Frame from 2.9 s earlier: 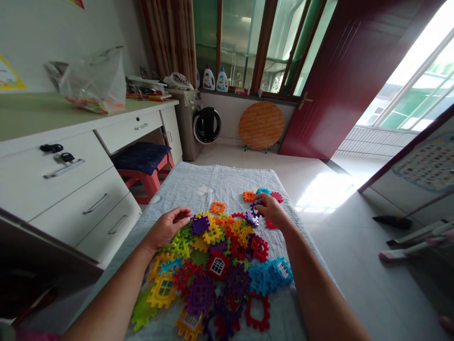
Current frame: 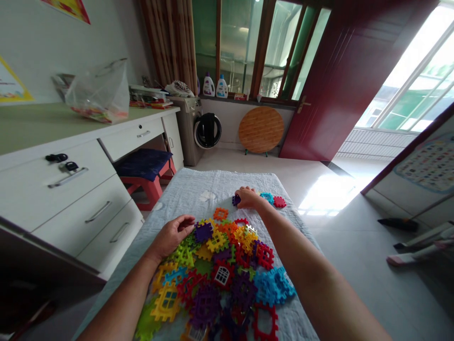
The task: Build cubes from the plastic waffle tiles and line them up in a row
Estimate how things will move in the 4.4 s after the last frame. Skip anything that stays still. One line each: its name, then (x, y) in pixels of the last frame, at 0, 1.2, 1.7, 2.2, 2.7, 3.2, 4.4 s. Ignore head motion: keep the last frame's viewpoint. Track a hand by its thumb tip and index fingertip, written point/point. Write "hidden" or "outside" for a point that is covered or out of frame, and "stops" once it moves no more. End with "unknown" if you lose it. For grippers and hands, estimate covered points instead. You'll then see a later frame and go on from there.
purple waffle tile: (204, 232) (249, 216) (254, 218) (252, 219) (254, 218) (239, 199) (239, 200)
right hand: (239, 207)/(236, 198) (250, 211)/(249, 207) (255, 220)/(255, 215) (257, 226)/(250, 213) (256, 226)/(253, 214) (241, 203)/(239, 193) (263, 221)/(257, 211)

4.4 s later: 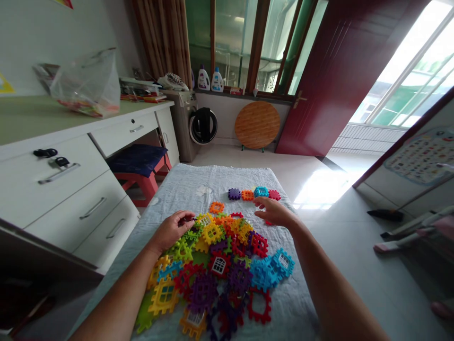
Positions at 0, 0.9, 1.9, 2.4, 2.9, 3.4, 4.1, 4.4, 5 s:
red open-frame waffle tile: (237, 216) (237, 216) (251, 209) (269, 212) (268, 215) hidden hidden hidden hidden
red waffle tile: (269, 222) (259, 222) (260, 221) (260, 221) (260, 221) (261, 220) (260, 222) (274, 206) (274, 193)
right hand: (257, 214)/(252, 204) (257, 215)/(254, 204) (258, 207)/(257, 205) (267, 216)/(266, 209) (265, 223)/(262, 211) (268, 229)/(253, 216) (266, 231)/(254, 218) (276, 214)/(270, 202) (275, 202)/(271, 191)

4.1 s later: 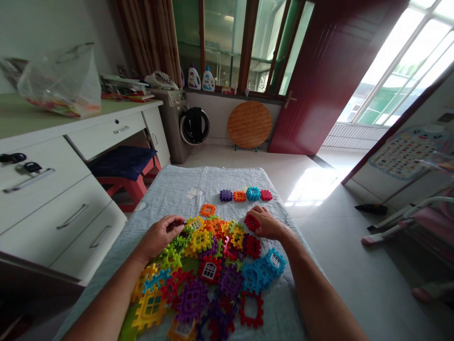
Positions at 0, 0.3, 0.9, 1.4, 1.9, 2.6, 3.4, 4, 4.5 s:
red waffle tile: (252, 223) (266, 206) (266, 193) stops
red and purple tile bunch: (252, 246) (252, 246) (252, 246) (252, 246) (252, 246) (255, 232) (258, 226) (259, 225) hidden
right hand: (258, 231)/(246, 219) (267, 214)/(261, 202) (267, 202)/(263, 190) (267, 202)/(262, 192) (259, 219)/(254, 203) (253, 226)/(246, 215) (259, 234)/(256, 219) (268, 219)/(261, 210) (248, 229)/(247, 214)

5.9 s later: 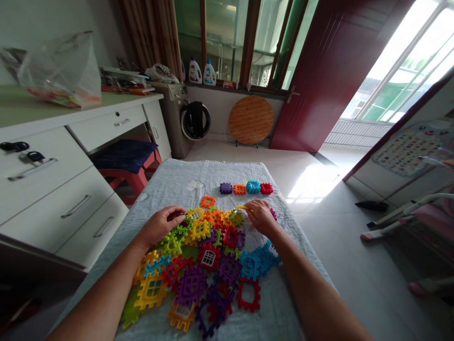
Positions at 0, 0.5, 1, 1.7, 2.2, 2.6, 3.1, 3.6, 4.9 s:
yellow waffle tile: (255, 217) (257, 219) (257, 220) (257, 220) (256, 220) (242, 202) (209, 189) stops
yellow waffle tile: (242, 207) (258, 211) hidden hidden hidden hidden hidden hidden hidden
right hand: (246, 211)/(243, 213) (260, 205)/(257, 204) (258, 210)/(258, 210) (259, 228)/(250, 211) (259, 228)/(249, 213) (241, 209)/(239, 197) (206, 196)/(211, 185) (208, 198)/(209, 187) (204, 204)/(206, 199)

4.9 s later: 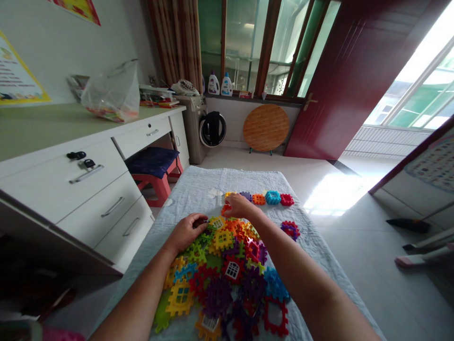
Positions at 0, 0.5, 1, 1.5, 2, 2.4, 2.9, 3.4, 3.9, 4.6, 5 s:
orange waffle tile: hidden hidden (240, 226) (241, 216) (237, 221) (237, 223) (239, 220) (235, 218) (237, 218) hidden hidden
left hand: (209, 224)/(208, 221) (208, 225)/(209, 221) (208, 225)/(209, 222) (209, 226)/(209, 230) (207, 224)/(207, 223) (223, 224)/(225, 214) (237, 226)/(242, 213) (225, 213)/(228, 203) (236, 224)/(237, 216) (221, 218)/(225, 212) (218, 212)/(221, 205)
right hand: (226, 213)/(227, 207) (231, 214)/(230, 210) (235, 225)/(232, 218) (245, 216)/(248, 213) (244, 220)/(238, 214) (259, 224)/(253, 216) (263, 229)/(259, 225) stops

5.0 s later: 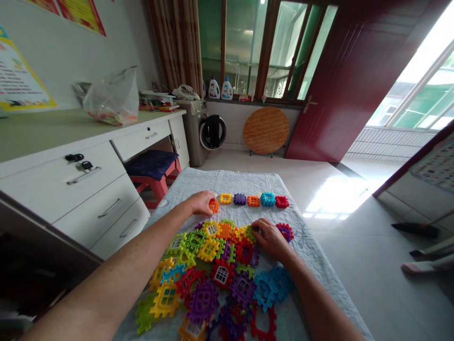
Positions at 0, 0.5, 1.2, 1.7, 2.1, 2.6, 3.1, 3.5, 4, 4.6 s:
orange waffle tile: (214, 206) (213, 196) (213, 196) (212, 197) (214, 197) (214, 197) hidden hidden hidden (211, 198)
left hand: (211, 214)/(214, 207) (209, 203)/(214, 197) (207, 204)/(213, 198) (209, 203)/(212, 185) (211, 205)/(218, 191) (208, 204)/(213, 198) (215, 205)/(221, 188) (225, 205)/(227, 197) (225, 203)/(226, 186) (207, 212)/(212, 202)
right hand: (255, 233)/(250, 229) (256, 233)/(251, 229) (256, 233)/(251, 229) (255, 232)/(251, 229) (255, 232)/(250, 229) (255, 233)/(251, 229) (255, 233)/(251, 229) (255, 232)/(251, 229) (258, 233)/(252, 226) (264, 225)/(260, 224)

